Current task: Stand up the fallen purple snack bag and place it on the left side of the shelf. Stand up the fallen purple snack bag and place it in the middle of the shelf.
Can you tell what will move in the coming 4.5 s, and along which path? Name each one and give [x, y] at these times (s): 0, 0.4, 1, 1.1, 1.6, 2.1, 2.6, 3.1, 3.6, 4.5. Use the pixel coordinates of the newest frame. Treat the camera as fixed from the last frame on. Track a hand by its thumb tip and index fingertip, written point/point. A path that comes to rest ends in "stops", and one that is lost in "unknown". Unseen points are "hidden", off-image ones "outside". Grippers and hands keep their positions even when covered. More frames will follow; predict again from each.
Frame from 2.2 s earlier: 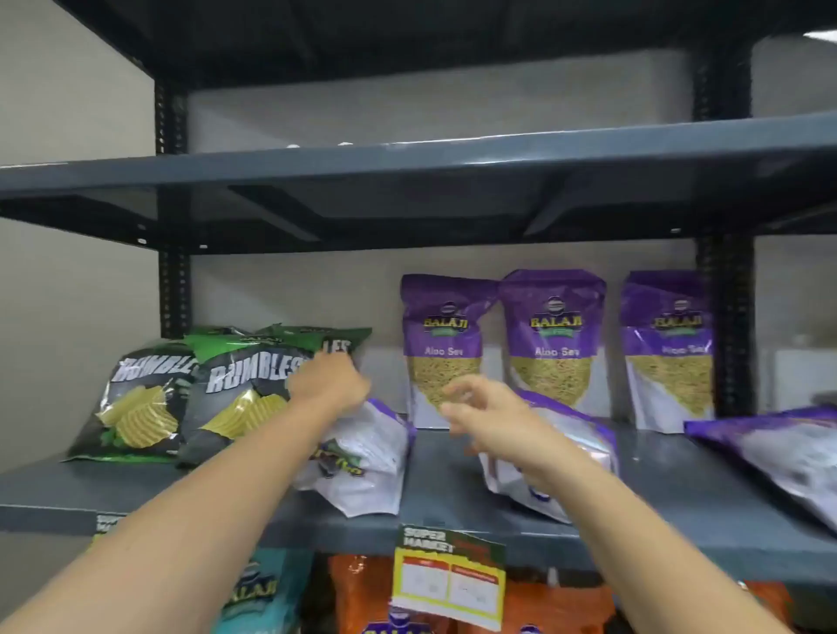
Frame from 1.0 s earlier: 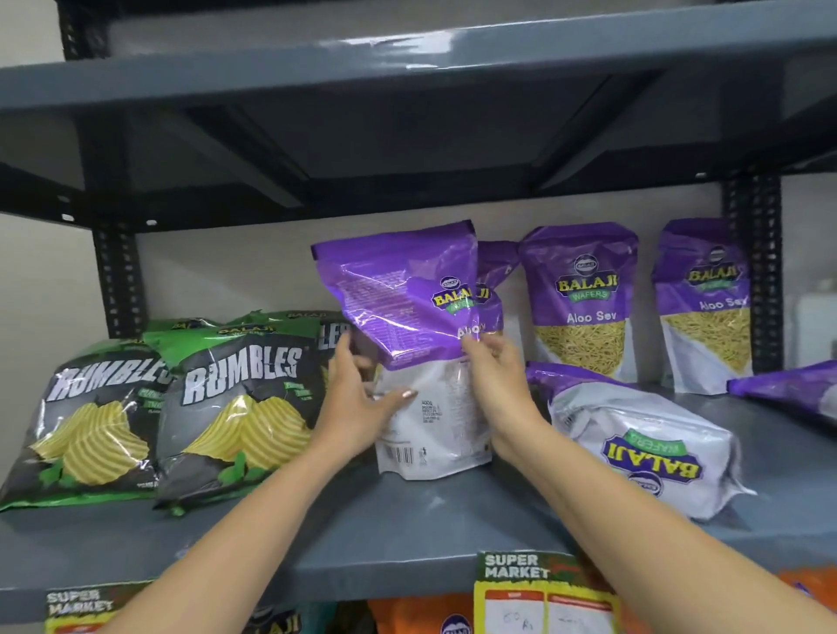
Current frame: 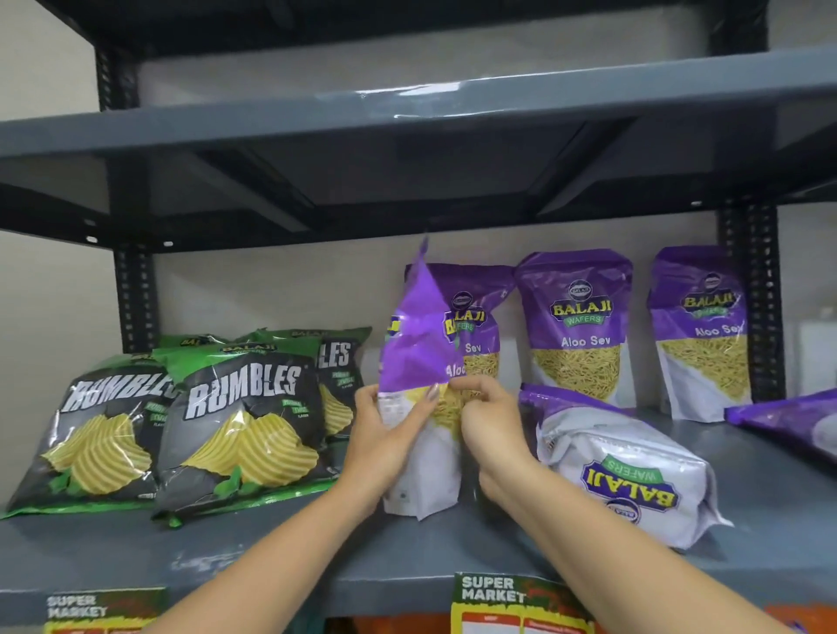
purple Balaji Aloo Sev bag: [421, 386] [407, 381] [399, 378] [399, 380] [398, 381] [386, 387] [373, 387] stops
purple Balaji Aloo Sev bag: [621, 465] [621, 465] [621, 465] [621, 465] [621, 465] [621, 465] [617, 468] [605, 463] [578, 358] [582, 361]
left hand: [436, 387]/[403, 389] [387, 399]/[399, 398] [353, 370]/[362, 378] [356, 366]/[388, 374] [378, 382]/[361, 397] [371, 405]/[328, 384] [606, 402]/[560, 390] [603, 412]/[564, 408] [577, 391]/[484, 327] [641, 430]/[580, 408]
right hand: [466, 416]/[442, 387] [432, 385]/[447, 360] [432, 374]/[432, 377] [429, 372]/[428, 373] [432, 376]/[424, 383] [449, 370]/[446, 355] [663, 399]/[676, 444] [636, 412]/[641, 419] [616, 372]/[647, 313] [617, 391]/[623, 390]

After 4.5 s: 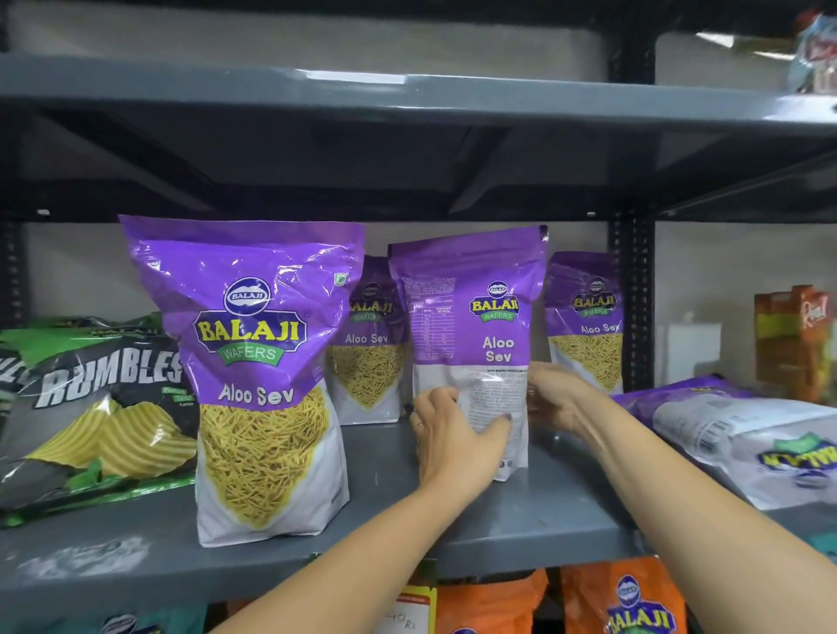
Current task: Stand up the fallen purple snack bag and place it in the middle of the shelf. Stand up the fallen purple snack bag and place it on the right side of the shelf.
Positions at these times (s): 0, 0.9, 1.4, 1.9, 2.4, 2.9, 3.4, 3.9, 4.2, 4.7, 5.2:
purple Balaji Aloo Sev bag: [471, 353] [460, 349] [463, 353] [464, 350] [457, 360] [444, 362] stops
purple Balaji Aloo Sev bag: [743, 437] [743, 437] [743, 437] [743, 437] [743, 437] [743, 437] [756, 445] [743, 426] [660, 357] [638, 348] [634, 349]
left hand: [506, 416]/[460, 396] [435, 353]/[392, 366] [406, 360]/[414, 391] [457, 368]/[414, 356] [451, 391]/[406, 378] [451, 411]/[375, 382] [690, 426]/[656, 413] [731, 406]/[676, 402] [668, 384]/[612, 346] [641, 424]/[564, 336] [670, 392]/[641, 392]
right hand: [500, 381]/[503, 380] [508, 342]/[492, 367] [500, 361]/[505, 364] [486, 404]/[476, 362] [476, 440]/[480, 377] [478, 443]/[487, 384] [733, 374]/[758, 389] [727, 377]/[741, 372] [679, 357]/[716, 317] [658, 386]/[686, 339] [665, 378]/[654, 383]

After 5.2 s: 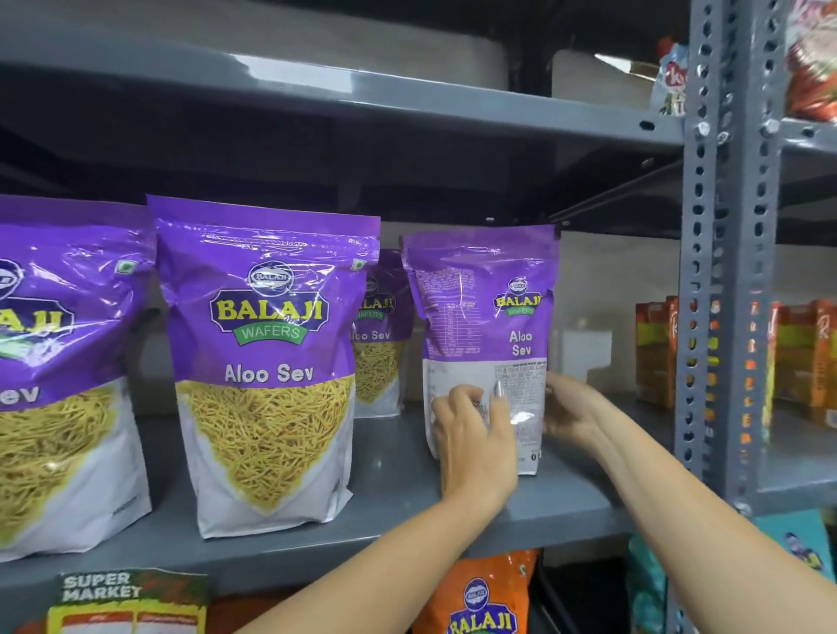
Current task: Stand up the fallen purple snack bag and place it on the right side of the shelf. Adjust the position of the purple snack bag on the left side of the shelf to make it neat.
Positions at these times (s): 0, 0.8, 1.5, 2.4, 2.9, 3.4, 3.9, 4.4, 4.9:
purple Balaji Aloo Sev bag: [47, 376] [47, 376] [47, 376] [47, 376] [47, 376] [47, 376] [47, 376] [52, 373] [60, 363]
purple Balaji Aloo Sev bag: [484, 350] [489, 346] [487, 347] [512, 351] [528, 354] stops
left hand: [501, 393]/[484, 394] [492, 368]/[466, 381] [489, 387]/[467, 369] [543, 438]/[485, 383] [237, 395]/[164, 346] [242, 413]/[228, 391] [170, 423]/[159, 382] outside outside
right hand: [521, 380]/[508, 385] [521, 385]/[504, 364] [516, 411]/[519, 368] [545, 457]/[539, 402] [364, 433]/[385, 371] [286, 463]/[318, 388] [280, 458]/[342, 373] outside/[139, 355] [48, 368]/[90, 360]

